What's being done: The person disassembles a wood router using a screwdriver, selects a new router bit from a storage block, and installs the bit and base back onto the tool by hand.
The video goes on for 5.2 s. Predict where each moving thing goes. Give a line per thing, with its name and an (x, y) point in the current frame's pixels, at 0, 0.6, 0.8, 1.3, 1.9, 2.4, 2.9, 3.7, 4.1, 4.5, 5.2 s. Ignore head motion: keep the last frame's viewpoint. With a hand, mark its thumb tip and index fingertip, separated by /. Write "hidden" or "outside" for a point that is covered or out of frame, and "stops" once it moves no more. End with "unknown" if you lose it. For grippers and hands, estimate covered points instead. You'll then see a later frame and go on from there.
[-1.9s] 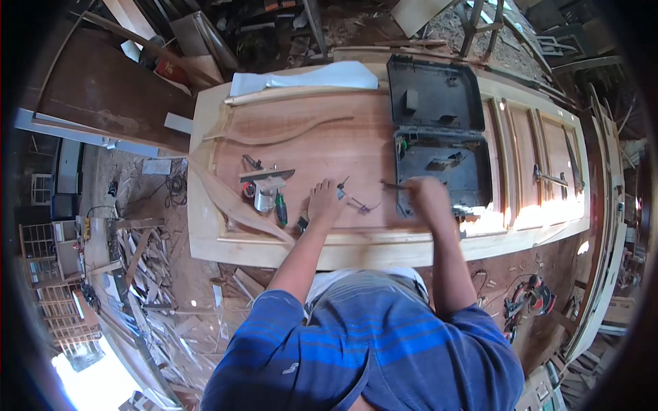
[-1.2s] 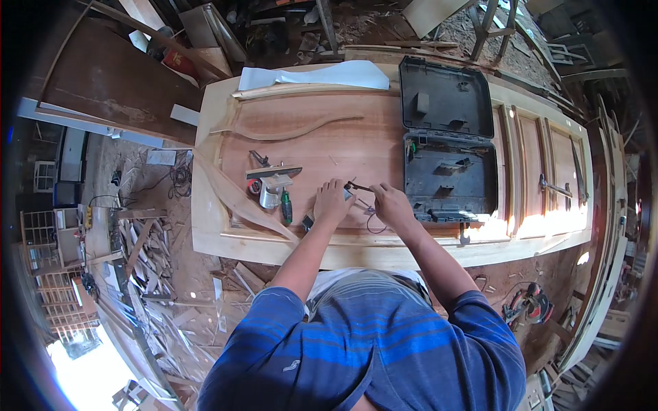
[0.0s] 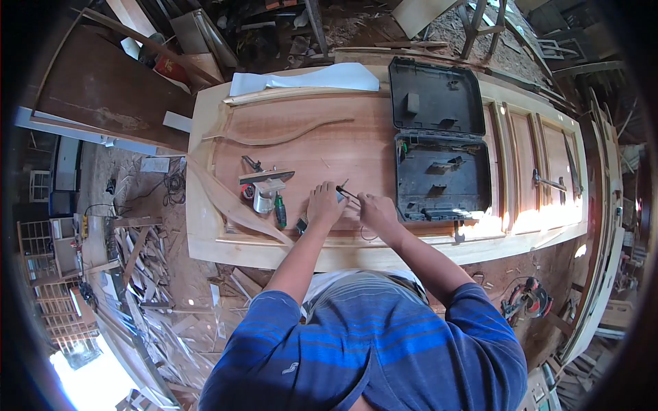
dark open-end wrench: (351, 195) (350, 196) (350, 197) (351, 199) (355, 203) (361, 194) (365, 195) (361, 191) (359, 190) (348, 191) (360, 169)
right hand: (359, 207)/(362, 202) (353, 197)/(362, 173) (352, 200)/(361, 175) (356, 202)/(361, 178) (362, 206)/(364, 203) (366, 199)/(370, 202) (373, 204)/(375, 206) (370, 205)/(370, 197) (369, 206)/(369, 196) (357, 201)/(357, 194) (356, 193)/(357, 178)

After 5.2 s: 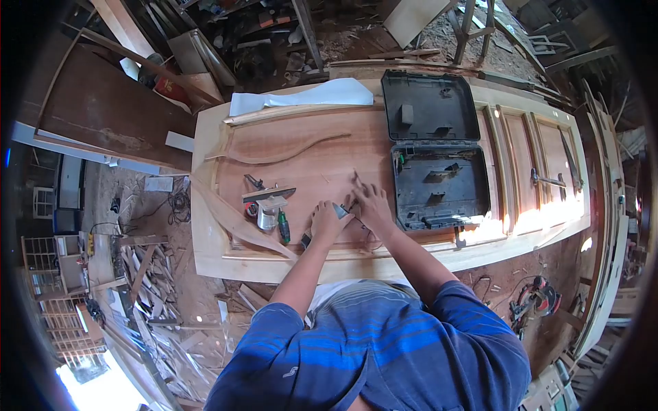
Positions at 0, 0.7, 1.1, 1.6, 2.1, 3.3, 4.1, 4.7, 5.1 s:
small dark collet nut: (349, 207) (355, 211) (365, 243) (370, 269) hidden hidden hidden hidden hidden
thin straight router bit: hidden hidden (378, 244) (397, 232) (416, 219) (473, 345) (548, 360) (579, 356) (575, 367)
left hand: (352, 217)/(331, 205) (348, 202)/(356, 203) (354, 238)/(368, 231) (354, 266)/(371, 258) (342, 199)/(343, 199) (436, 303)/(444, 294) (543, 351)/(543, 350) (578, 351)/(577, 351) (574, 362)/(573, 362)
right hand: (356, 206)/(356, 192) (361, 219)/(359, 207) (374, 249)/(379, 240) (385, 273)/(388, 272) (422, 223)/(417, 229) (468, 347)/(472, 341) (544, 361)/(544, 358) (576, 357)/(575, 356) (573, 368)/(572, 367)

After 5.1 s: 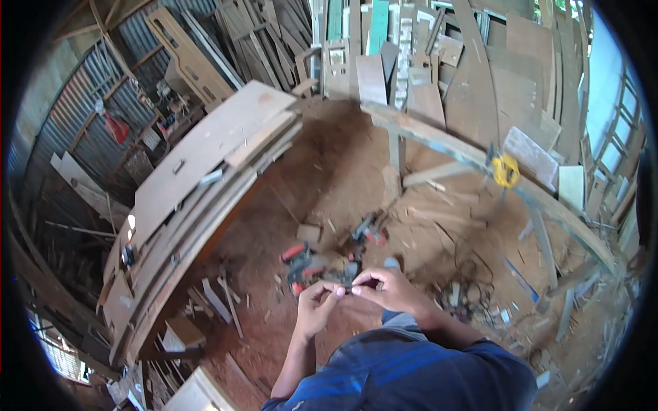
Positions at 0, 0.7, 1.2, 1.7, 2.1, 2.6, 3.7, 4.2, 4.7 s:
thin straight router bit: (347, 289) (348, 88) (316, 51) (304, 41) (302, 32) (273, 39) (199, 77) (169, 102) (157, 112)
left hand: (340, 291)/(342, 290) (347, 97)/(348, 99) (314, 53)/(316, 56) (304, 44)/(305, 46) (304, 33)/(304, 35) (273, 38)/(273, 39) (199, 77)/(199, 79) (167, 101)/(167, 103) (154, 111)/(154, 113)
right hand: (356, 291)/(355, 285) (349, 87)/(348, 88) (315, 51)/(314, 52) (303, 41)/(302, 43) (302, 32)/(301, 33) (275, 38)/(273, 39) (200, 76)/(199, 78) (169, 101)/(168, 102) (157, 112)/(157, 112)

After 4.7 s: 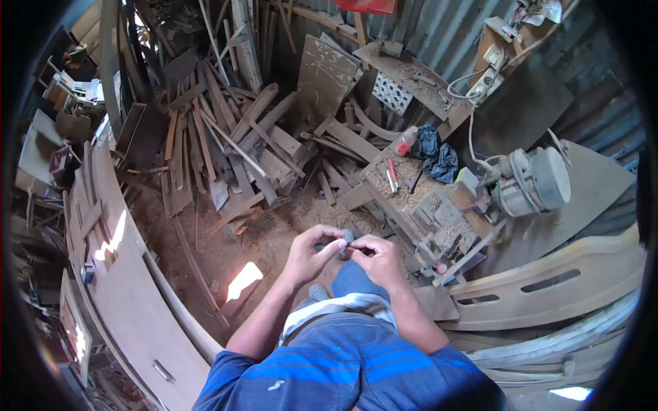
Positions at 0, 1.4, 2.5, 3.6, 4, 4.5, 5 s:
thin straight router bit: (350, 247) (381, 91) hidden hidden hidden hidden hidden
left hand: (342, 244)/(341, 237) (342, 167)/(342, 168) (345, 160)/(346, 162) (336, 156)/(338, 158) stops
right hand: (350, 251)/(349, 246) (379, 93)/(379, 95) (364, 116)/(363, 117) (372, 93)/(387, 88) (373, 91)/(386, 86) (381, 80)/(382, 86) (384, 83)/(383, 85)

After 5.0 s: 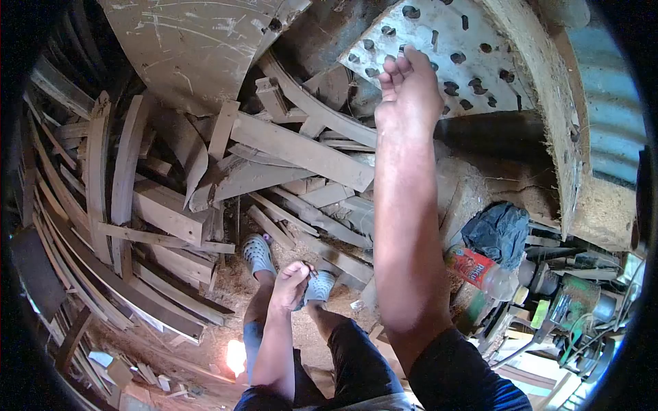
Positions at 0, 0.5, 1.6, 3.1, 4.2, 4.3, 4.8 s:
small dark collet nut: hidden hidden (425, 402) hidden hidden hidden outside
short steel router bit: (403, 50) (367, 136) outside (410, 60) hidden hidden outside
left hand: (304, 270)/(307, 270) (308, 268)/(309, 268) outside/(425, 391) (251, 338)/(264, 340) outside outside outside
right hand: (413, 50)/(403, 55) (383, 143)/(383, 138) outside (402, 69)/(380, 76) outside/(381, 401) outside outside

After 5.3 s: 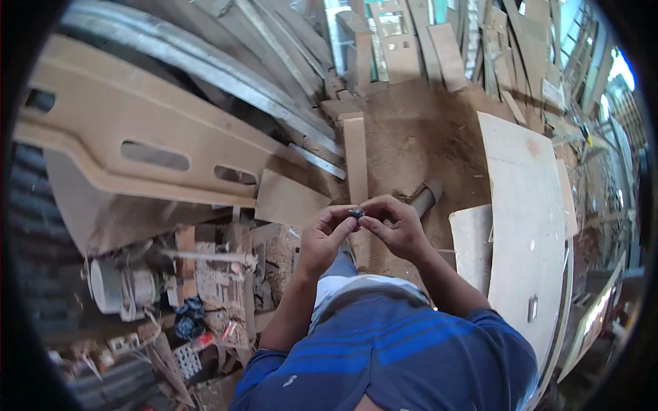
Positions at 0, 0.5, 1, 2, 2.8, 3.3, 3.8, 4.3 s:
small dark collet nut: (356, 213) (403, 123) (463, 70) (492, 32) (536, 51) (563, 79) (581, 119) (595, 149)
short steel router bit: (362, 214) (409, 123) (467, 71) (495, 30) (540, 49) (564, 79) (582, 119) (595, 151)
left hand: (352, 221)/(355, 209) (398, 127)/(403, 125) (461, 72)/(461, 73) (489, 30)/(491, 32) (536, 49)/(536, 50) (563, 77)/(562, 79) (581, 117)/(580, 119) (595, 147)/(594, 149)
right hand: (363, 221)/(363, 210) (410, 128)/(409, 118) (467, 72)/(465, 70) (494, 29)/(495, 31) (539, 46)/(540, 50) (562, 75)/(563, 80) (581, 115)/(581, 119) (594, 147)/(594, 151)

